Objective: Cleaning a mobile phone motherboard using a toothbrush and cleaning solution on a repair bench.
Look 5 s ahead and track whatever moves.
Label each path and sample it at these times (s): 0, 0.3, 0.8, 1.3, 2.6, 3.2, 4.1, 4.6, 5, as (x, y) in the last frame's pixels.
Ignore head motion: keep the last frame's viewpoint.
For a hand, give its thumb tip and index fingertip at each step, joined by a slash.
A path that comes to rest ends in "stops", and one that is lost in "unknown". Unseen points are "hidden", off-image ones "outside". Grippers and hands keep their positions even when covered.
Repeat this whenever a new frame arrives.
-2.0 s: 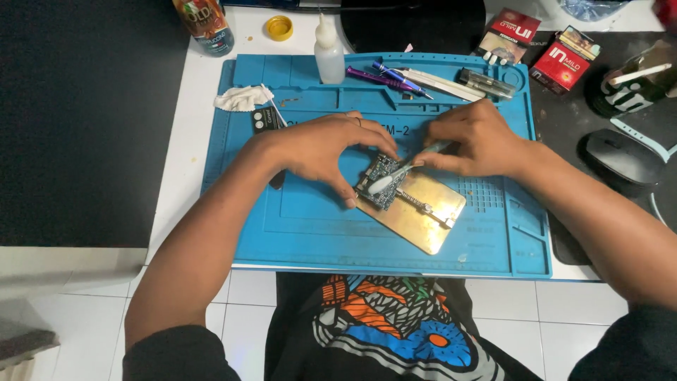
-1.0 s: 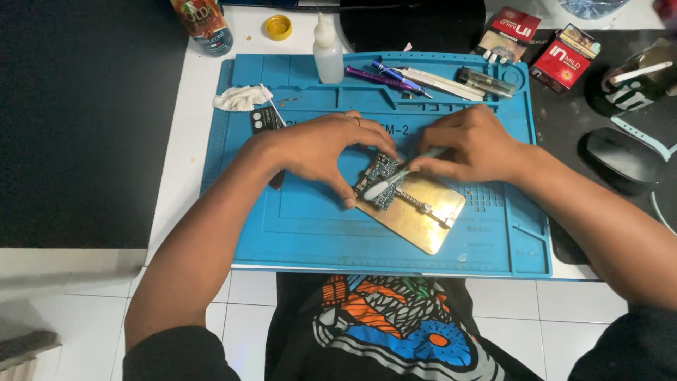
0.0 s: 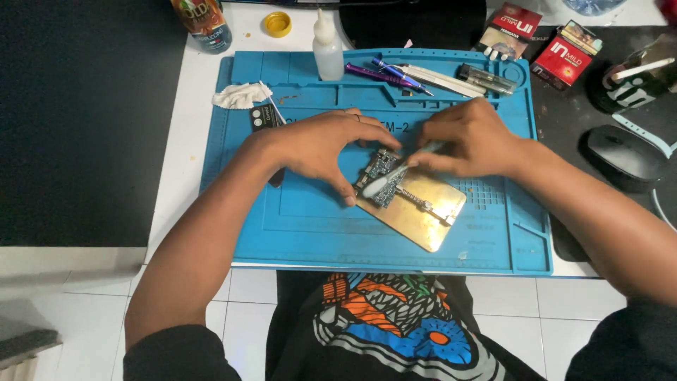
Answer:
pale green toothbrush: (403, 168) (409, 163) (402, 171) (405, 170) (432, 137) (415, 156) (430, 137) (424, 143) (425, 135)
left hand: (352, 207)/(397, 147) (351, 207)/(396, 145) (350, 209)/(398, 142) (351, 208)/(393, 150) (352, 207)/(399, 146) (351, 209)/(399, 148) (352, 207)/(399, 148) (351, 210)/(400, 129) (351, 211)/(392, 137)
right hand: (410, 160)/(427, 148) (413, 154)/(430, 145) (407, 162)/(423, 151) (410, 163)/(426, 151) (430, 138)/(447, 131) (415, 151)/(433, 143) (435, 142)/(446, 128) (430, 148)/(439, 132) (430, 143)/(440, 127)

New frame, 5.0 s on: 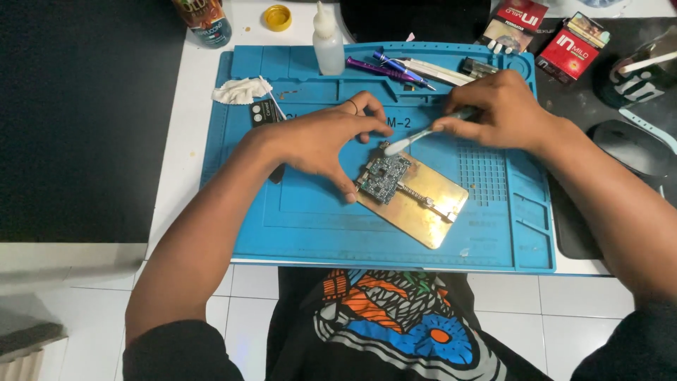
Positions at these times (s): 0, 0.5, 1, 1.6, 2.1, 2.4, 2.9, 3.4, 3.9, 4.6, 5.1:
pale green toothbrush: (426, 131) (426, 135) (424, 135) (428, 129) (431, 127) (408, 153) (405, 159) (406, 155) (417, 146) (413, 150) (413, 150)
right hand: (432, 139)/(442, 122) (433, 142)/(441, 125) (430, 141)/(440, 126) (432, 136)/(443, 125) (437, 134)/(448, 122) (417, 152)/(432, 139) (415, 155)/(423, 141) (416, 151)/(426, 138) (424, 147)/(436, 134) stops

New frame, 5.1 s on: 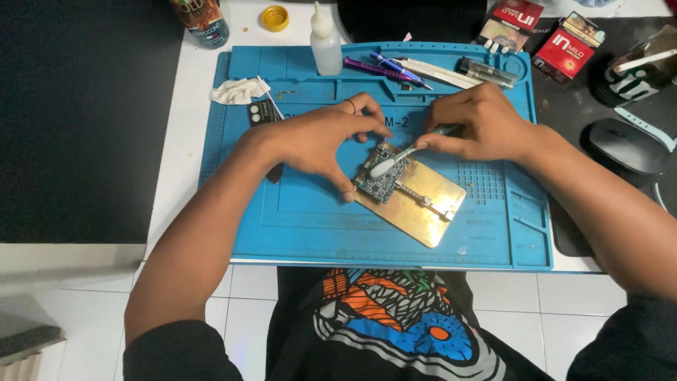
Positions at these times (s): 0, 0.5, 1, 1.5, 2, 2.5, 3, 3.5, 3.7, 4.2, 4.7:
pale green toothbrush: (411, 149) (414, 145) (415, 145) (413, 143) (419, 138) (421, 135) (422, 136) (421, 139) (416, 144) (425, 137) (427, 135)
right hand: (419, 149)/(432, 137) (422, 148)/(436, 133) (424, 147)/(438, 133) (421, 145)/(432, 133) (424, 142)/(438, 131) (428, 139)/(441, 128) (427, 140)/(442, 130) (426, 143)/(440, 131) (423, 146)/(439, 136) (430, 140)/(441, 130) (432, 140)/(443, 128)

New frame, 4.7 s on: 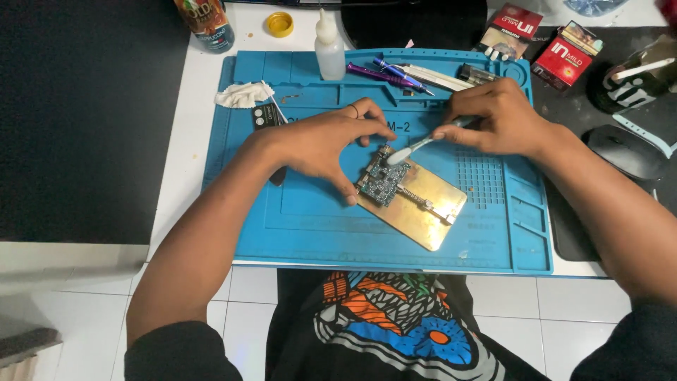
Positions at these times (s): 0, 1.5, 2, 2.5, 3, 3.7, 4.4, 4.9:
pale green toothbrush: (428, 140) (433, 131) (426, 135) (420, 148) (412, 159) (429, 123) (417, 149) (423, 137)
right hand: (433, 145)/(444, 133) (436, 138)/(446, 127) (427, 141)/(442, 132) (421, 143)/(435, 139) (416, 152)/(435, 148) (427, 108)/(459, 124) (420, 126)/(451, 137) (419, 120)/(450, 131)

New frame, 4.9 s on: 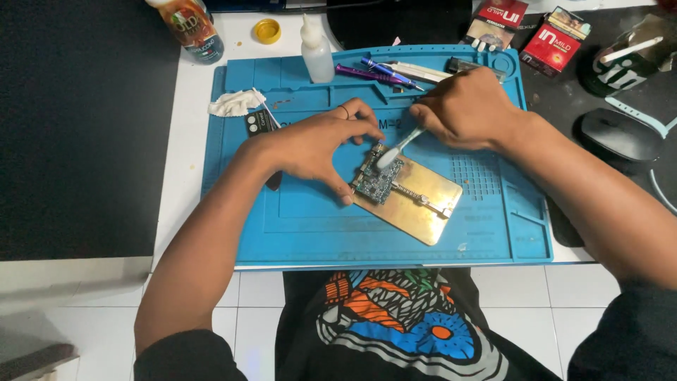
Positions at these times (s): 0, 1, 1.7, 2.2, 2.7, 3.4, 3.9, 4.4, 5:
pale green toothbrush: (416, 133) (404, 161) (413, 150) (406, 167) (412, 160) (414, 158) (418, 145) (419, 148) (418, 152)
left hand: (348, 208)/(385, 141) (349, 208)/(385, 140) (348, 208)/(386, 139) (349, 206)/(395, 141) (349, 206)/(394, 155) stops
right hand: (410, 117)/(442, 126) (409, 130)/(437, 137) (413, 126)/(440, 137) (409, 136)/(435, 141) (414, 134)/(441, 139) (416, 130)/(443, 136) (416, 125)/(444, 132) stops

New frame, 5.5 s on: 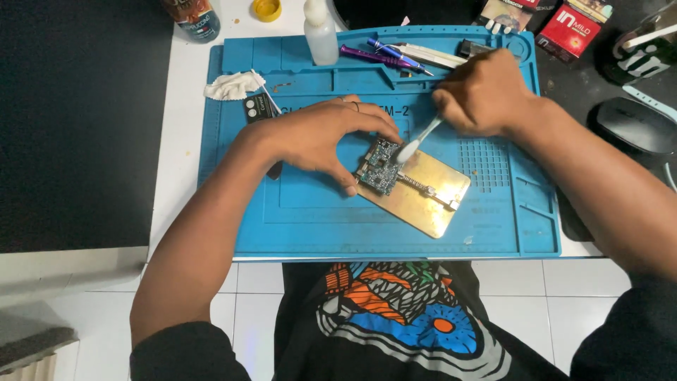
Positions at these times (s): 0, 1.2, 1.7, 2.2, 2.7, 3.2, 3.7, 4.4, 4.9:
pale green toothbrush: (433, 126) (427, 122) (421, 128) (413, 135) (406, 149) (399, 156) (400, 156) (415, 126) (406, 137)
left hand: (353, 196)/(399, 145) (353, 197)/(397, 143) (354, 198)/(396, 142) (352, 197)/(395, 141) (354, 198)/(395, 143) (352, 199)/(393, 141) (352, 198)/(393, 142) (352, 197)/(397, 133) (351, 200)/(390, 122)
right hand: (432, 104)/(459, 113) (427, 101)/(457, 112) (422, 104)/(454, 114) (416, 109)/(448, 119) (409, 115)/(438, 124) (404, 121)/(435, 130) (403, 123)/(428, 130) (415, 103)/(447, 114) (409, 108)/(442, 119)

